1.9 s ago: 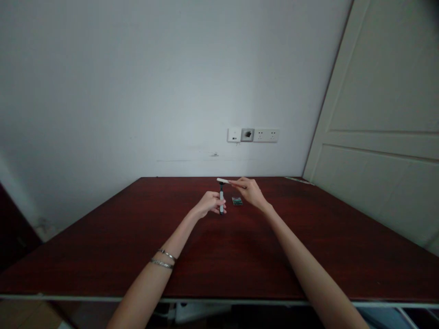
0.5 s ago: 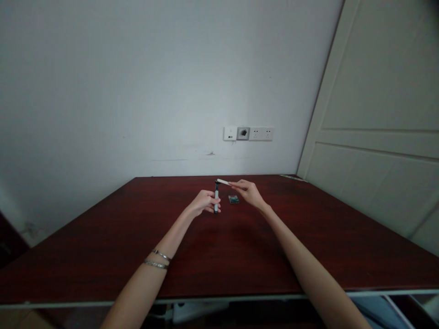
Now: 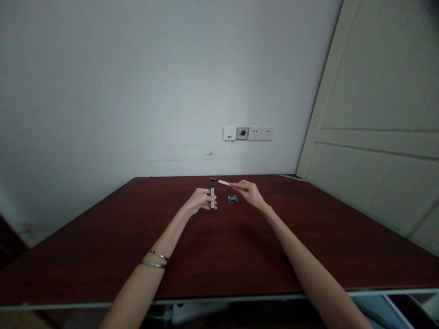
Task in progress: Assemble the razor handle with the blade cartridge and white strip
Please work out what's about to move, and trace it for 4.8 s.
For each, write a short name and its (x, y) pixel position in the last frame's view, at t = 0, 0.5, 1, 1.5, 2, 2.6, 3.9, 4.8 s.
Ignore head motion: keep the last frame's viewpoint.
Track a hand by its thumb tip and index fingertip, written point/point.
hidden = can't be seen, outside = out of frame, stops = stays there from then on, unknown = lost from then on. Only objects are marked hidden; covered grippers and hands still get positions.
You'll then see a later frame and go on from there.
white toothbrush: (237, 187) (236, 186) (237, 187) (235, 188) (235, 189) (237, 186) (227, 202) (224, 201)
right hand: (234, 189)/(229, 184) (234, 189)/(229, 183) (236, 187)/(232, 181) (233, 189)/(228, 184) (233, 189)/(228, 185) (234, 183)/(230, 183) (224, 192)/(223, 198) (223, 191)/(220, 197)

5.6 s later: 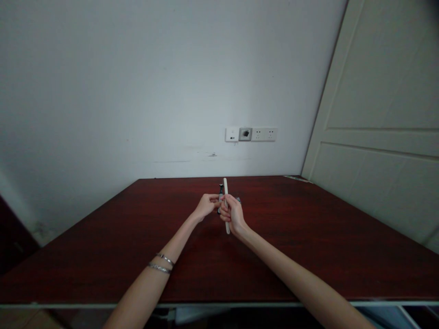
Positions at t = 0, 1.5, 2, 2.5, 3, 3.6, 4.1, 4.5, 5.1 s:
white toothbrush: (226, 206) (225, 207) (223, 213) (223, 216) (232, 192) (229, 196) (231, 197) stops
right hand: (225, 197)/(223, 201) (223, 198)/(221, 203) (221, 200)/(220, 206) (220, 204)/(218, 211) (231, 190)/(227, 180) (226, 196)/(220, 187) (228, 197)/(221, 187) (232, 193)/(227, 182) (231, 195)/(226, 186)

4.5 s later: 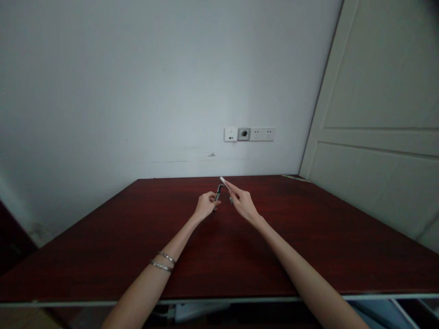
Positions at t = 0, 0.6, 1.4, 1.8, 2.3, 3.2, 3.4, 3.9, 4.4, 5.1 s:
white toothbrush: (233, 193) (232, 195) (231, 201) (234, 199) (236, 197) (239, 191) (235, 191) (237, 194) (236, 198) (231, 208)
right hand: (231, 192)/(226, 181) (231, 193)/(225, 184) (230, 201)/(222, 191) (231, 199)/(225, 189) (232, 198)/(226, 188) (236, 189)/(230, 183) (233, 192)/(226, 184) (234, 194)/(227, 187) (231, 189)/(230, 197) (228, 196)/(227, 204)

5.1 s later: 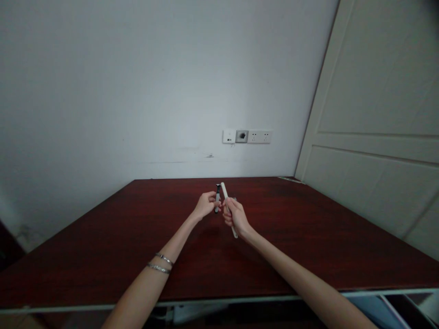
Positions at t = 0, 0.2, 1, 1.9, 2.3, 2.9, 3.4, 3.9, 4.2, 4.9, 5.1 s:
grey and black razor handle: (217, 198) (218, 198) (215, 199) (211, 192) (214, 194) stops
teal razor blade cartridge: hidden hidden hidden hidden hidden (232, 200) (230, 200) (230, 200) (232, 196) (226, 192) (223, 197)
left hand: (221, 204)/(221, 199) (222, 205)/(221, 200) (218, 204)/(218, 201) (217, 195)/(215, 193) (218, 198)/(217, 195) stops
right hand: (227, 197)/(225, 205) (226, 194)/(225, 202) (220, 201)/(219, 209) (230, 211)/(225, 209) (229, 215)/(222, 214) (235, 195)/(231, 195) (233, 200)/(231, 201) (233, 201)/(232, 202) (232, 195)/(231, 197) (227, 191)/(226, 194) (225, 196)/(223, 198)

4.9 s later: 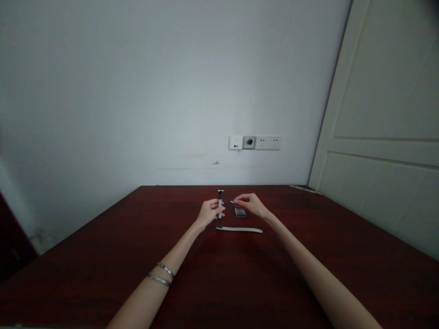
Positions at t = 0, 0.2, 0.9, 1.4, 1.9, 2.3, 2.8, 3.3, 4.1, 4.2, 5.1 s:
teal razor blade cartridge: (233, 202) (230, 207) (228, 206) (226, 205) (230, 197) (231, 192) (226, 192) stops
left hand: (226, 208)/(224, 205) (226, 208)/(225, 204) (224, 207)/(223, 203) (224, 206)/(223, 202) (224, 204)/(221, 201) (228, 211)/(224, 205) (231, 213)/(224, 212) (231, 214)/(225, 213) (233, 213)/(228, 218) (234, 213)/(228, 219) (232, 212)/(229, 211)
right hand: (235, 201)/(234, 204) (232, 206)/(230, 208) (235, 203)/(232, 202) (234, 207)/(228, 206) (236, 198)/(232, 198) (237, 191)/(235, 192) (233, 191)/(230, 192) (231, 192)/(229, 193) (231, 194)/(229, 196) (232, 195)/(230, 197) (238, 191)/(233, 187)

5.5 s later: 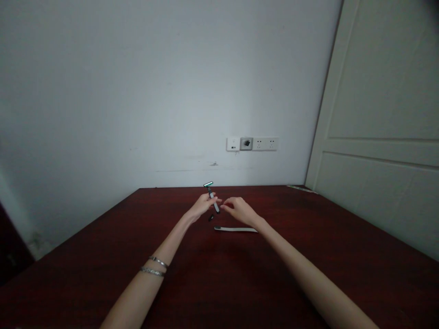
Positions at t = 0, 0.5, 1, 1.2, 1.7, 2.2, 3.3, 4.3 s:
grey and black razor handle: (213, 200) (219, 203) (223, 214) stops
teal razor blade cartridge: (209, 185) (215, 189) (221, 206) stops
teal razor blade cartridge: (211, 218) (211, 218) (211, 216) (212, 215) (212, 216) (211, 215) (224, 211) (238, 210)
left hand: (218, 197)/(218, 195) (219, 202)/(220, 204) (212, 218)/(209, 218) (212, 220)/(209, 218) (212, 220)/(209, 220) (210, 218)/(209, 220) (219, 209)/(221, 213) (222, 212)/(223, 214)
right hand: (222, 206)/(222, 208) (220, 213)/(224, 217) (223, 221)/(226, 220) (223, 221)/(227, 220) (223, 216)/(228, 219) (230, 211)/(233, 216) (229, 210)/(227, 210) (243, 210)/(242, 211)

